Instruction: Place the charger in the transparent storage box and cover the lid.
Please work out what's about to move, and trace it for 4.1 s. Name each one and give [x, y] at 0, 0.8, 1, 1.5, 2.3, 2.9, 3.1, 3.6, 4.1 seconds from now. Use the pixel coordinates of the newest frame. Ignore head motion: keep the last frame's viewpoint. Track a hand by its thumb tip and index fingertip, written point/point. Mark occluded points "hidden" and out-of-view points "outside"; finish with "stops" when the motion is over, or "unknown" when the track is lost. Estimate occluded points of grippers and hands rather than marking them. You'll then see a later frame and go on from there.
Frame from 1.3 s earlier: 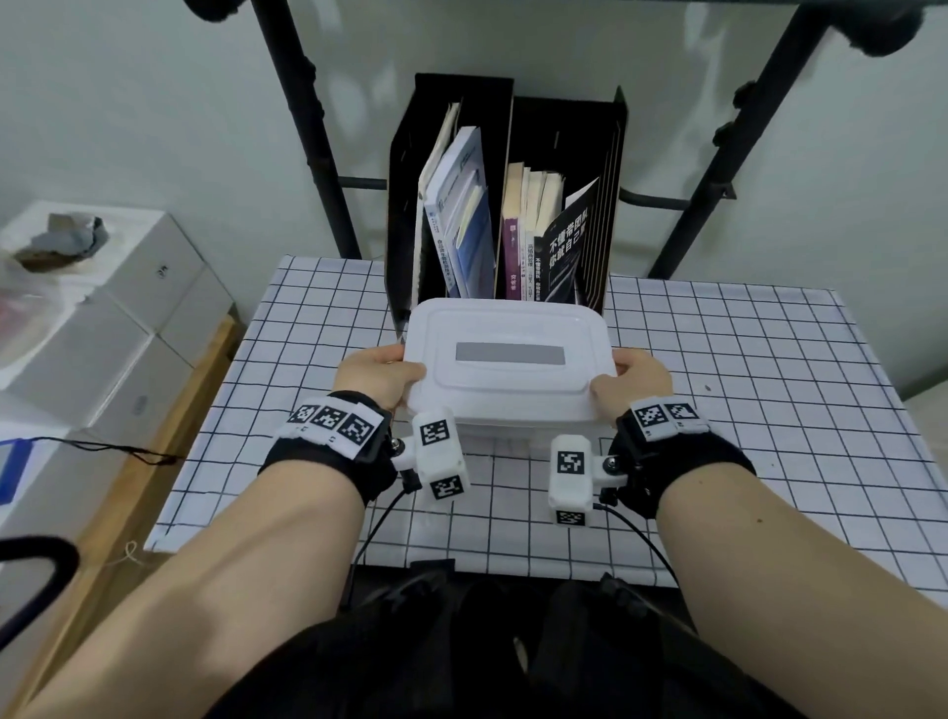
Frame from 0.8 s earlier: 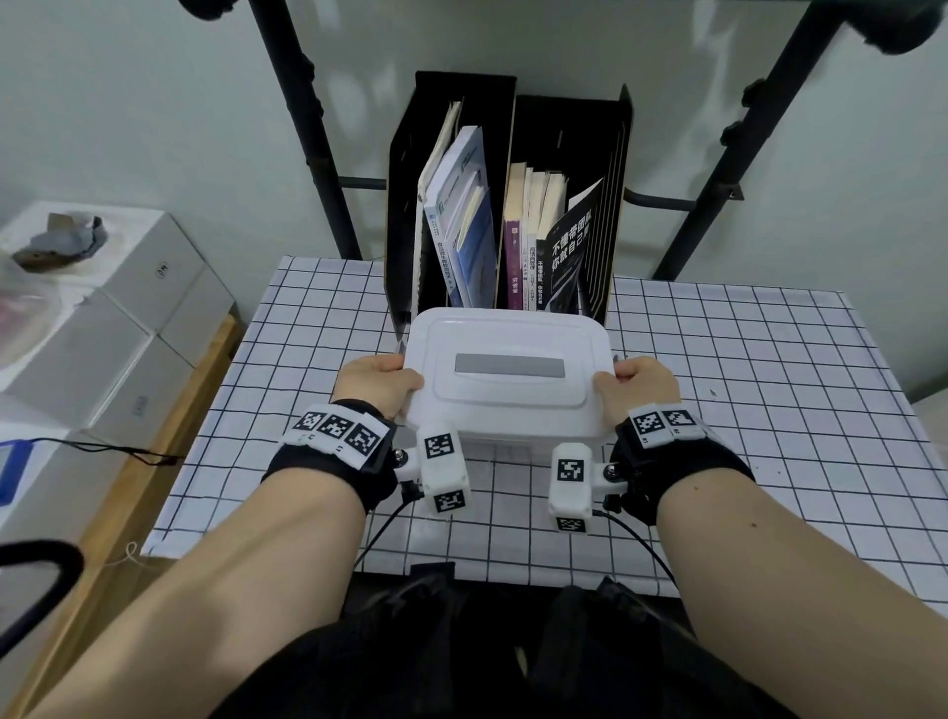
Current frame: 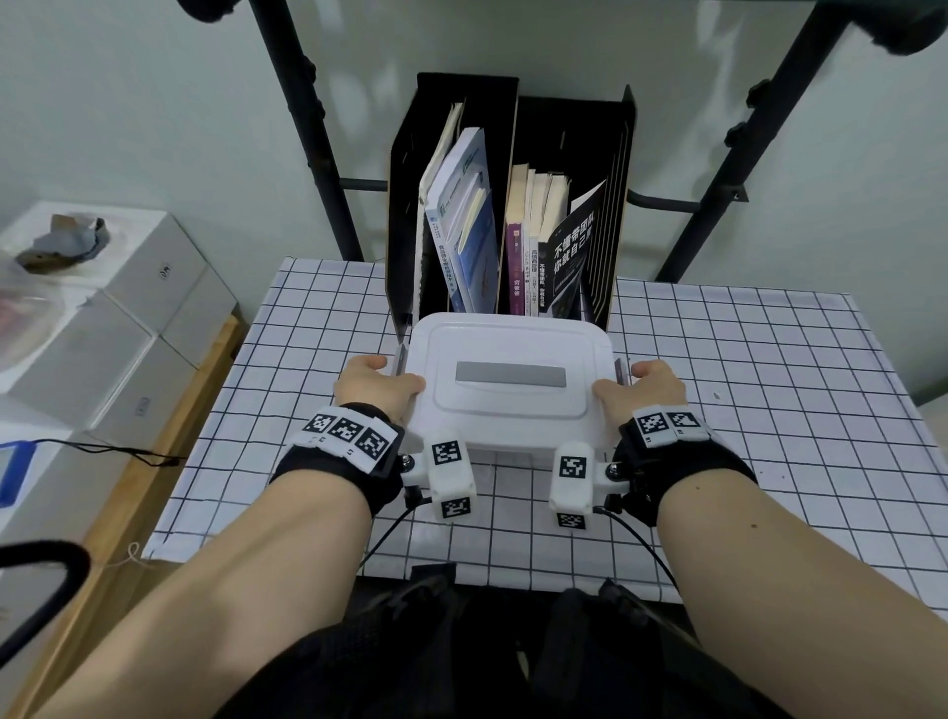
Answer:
left hand: [419, 375]/[384, 360] [426, 374]/[405, 383] [425, 373]/[410, 389] [425, 371]/[387, 372] [421, 371]/[403, 367] [421, 372]/[404, 363] [419, 372]/[405, 362] [419, 376]/[410, 366] [420, 377]/[411, 367]
right hand: [604, 388]/[630, 373] [595, 390]/[614, 397] [606, 386]/[620, 379] [611, 381]/[616, 377] [607, 380]/[611, 382] stops

